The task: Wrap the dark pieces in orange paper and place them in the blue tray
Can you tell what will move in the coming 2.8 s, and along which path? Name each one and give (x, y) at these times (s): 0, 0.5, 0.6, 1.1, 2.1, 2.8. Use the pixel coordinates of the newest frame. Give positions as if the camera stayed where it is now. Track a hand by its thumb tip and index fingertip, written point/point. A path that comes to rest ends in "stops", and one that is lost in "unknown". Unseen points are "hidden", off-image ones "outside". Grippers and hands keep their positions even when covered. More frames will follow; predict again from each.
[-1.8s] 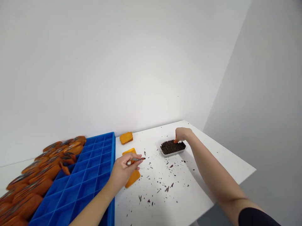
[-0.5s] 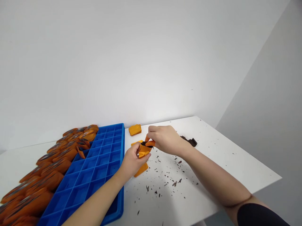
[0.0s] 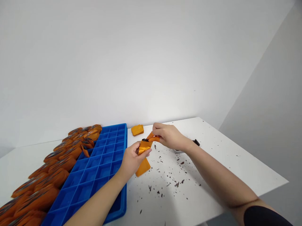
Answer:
left hand: (151, 148)/(148, 149) (149, 147)/(146, 141) (149, 147)/(146, 141) (149, 148)/(146, 143) (147, 146)/(146, 148) (148, 148)/(147, 142)
right hand: (152, 138)/(152, 140) (150, 142)/(151, 140) (149, 145)/(150, 141) (149, 143)/(150, 142) (149, 142)/(150, 141) (152, 141)/(153, 142)

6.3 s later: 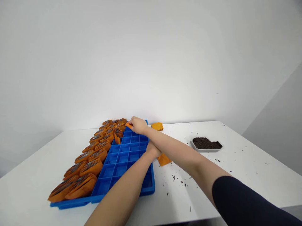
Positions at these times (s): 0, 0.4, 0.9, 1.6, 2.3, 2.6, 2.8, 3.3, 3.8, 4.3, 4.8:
orange paper wrapper: (164, 160) (164, 160) (165, 156) (170, 145) (167, 139) (166, 140) (165, 141) (164, 141) (164, 143) (164, 142) (166, 144)
dark pressed piece: hidden hidden hidden hidden hidden hidden hidden hidden hidden (203, 135) (190, 133)
left hand: (166, 144)/(165, 142) (173, 154)/(169, 151) (170, 162)/(168, 156) (178, 145)/(179, 145) (175, 142)/(169, 145) (175, 143)/(169, 145) (175, 140)/(170, 142) (174, 139)/(170, 140) (175, 140)/(171, 141) (178, 141)/(170, 139) (179, 149)/(173, 142)
right hand: (127, 125)/(128, 126) (163, 126)/(165, 127) (179, 142)/(180, 143) (177, 152)/(177, 149) (196, 132)/(197, 130) (197, 142)/(200, 135) (196, 142)/(199, 135) (194, 139)/(199, 134) (199, 137)/(199, 131) (205, 133)/(206, 130) (195, 130)/(195, 130)

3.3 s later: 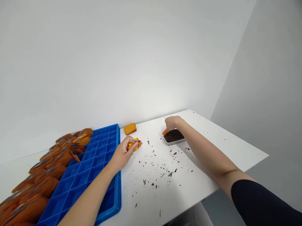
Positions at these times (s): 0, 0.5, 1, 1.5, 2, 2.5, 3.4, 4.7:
dark pressed piece: hidden hidden (172, 129) (149, 133) (142, 142) (142, 145) hidden (134, 140)
left hand: (138, 142)/(136, 144) (139, 142)/(136, 145) (141, 144)/(135, 143) (144, 151)/(137, 145) (143, 150)/(137, 144) (143, 150)/(136, 145) (138, 147)/(131, 141) (136, 147)/(129, 140)
right hand: (164, 135)/(169, 128) (169, 132)/(169, 125) (173, 126)/(174, 123) (152, 128)/(154, 128) (146, 139)/(149, 138) (146, 142)/(149, 139) (138, 148)/(138, 145) (135, 145)/(135, 140)

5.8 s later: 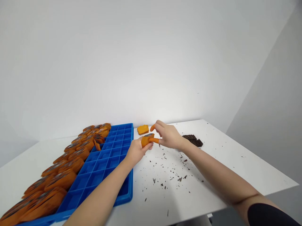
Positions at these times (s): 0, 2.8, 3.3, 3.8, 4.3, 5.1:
right hand: (152, 139)/(152, 133) (105, 136)/(103, 137) (113, 131)/(114, 131) (131, 123)/(132, 124) (160, 126)/(161, 126) (174, 133)/(174, 133)

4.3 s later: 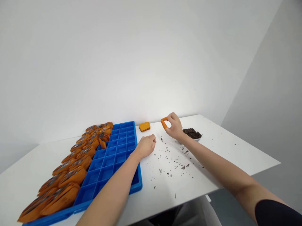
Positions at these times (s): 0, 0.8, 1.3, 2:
orange paper wrapper: (146, 140) (151, 138) (162, 145) (163, 135)
left hand: (152, 141)/(155, 142) (151, 141)/(150, 144) (161, 142)/(160, 143) (164, 138)/(162, 139)
right hand: (163, 121)/(163, 121) (177, 127)/(176, 127) (166, 141)/(164, 135) (169, 133)/(167, 135)

